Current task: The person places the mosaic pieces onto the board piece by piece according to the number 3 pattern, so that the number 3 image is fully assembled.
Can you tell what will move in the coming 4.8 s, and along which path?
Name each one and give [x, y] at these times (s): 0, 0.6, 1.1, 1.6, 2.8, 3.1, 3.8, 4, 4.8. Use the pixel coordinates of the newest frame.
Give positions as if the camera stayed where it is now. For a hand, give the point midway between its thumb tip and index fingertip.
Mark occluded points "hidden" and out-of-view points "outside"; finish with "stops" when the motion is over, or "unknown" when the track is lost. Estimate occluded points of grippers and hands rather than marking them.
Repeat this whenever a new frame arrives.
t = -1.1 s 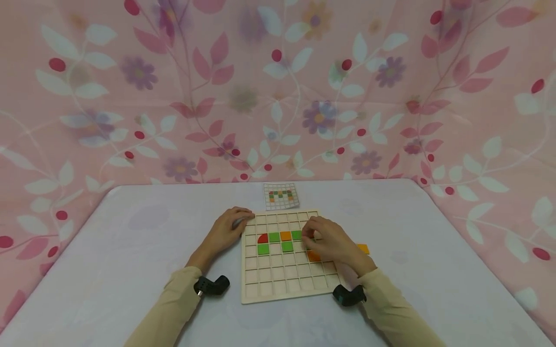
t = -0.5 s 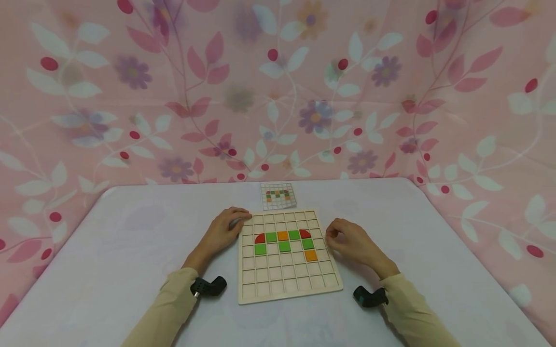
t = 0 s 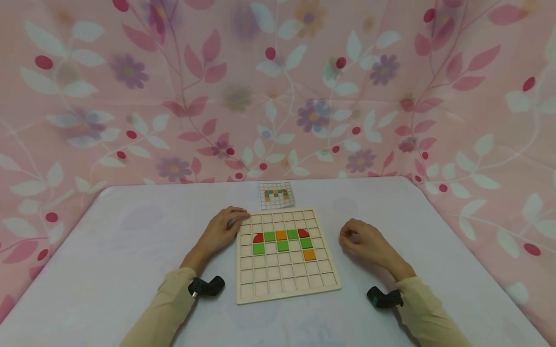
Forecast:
orange square mosaic tile: [358, 247] [358, 247] [358, 247] [357, 246] [348, 239] [343, 236] [334, 240] [329, 239] [315, 243]
right hand: [341, 241] [356, 245] [359, 250] [358, 250] [350, 244] [345, 242] [334, 245] [329, 245] [314, 248]

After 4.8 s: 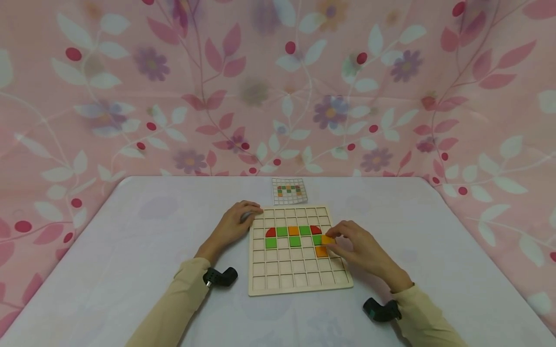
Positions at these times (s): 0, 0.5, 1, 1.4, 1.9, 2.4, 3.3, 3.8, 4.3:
orange square mosaic tile: [328, 240] [317, 239] [310, 239] [302, 240] [286, 246] [275, 252] stops
right hand: [326, 245] [317, 243] [309, 244] [300, 245] [285, 251] [272, 256] stops

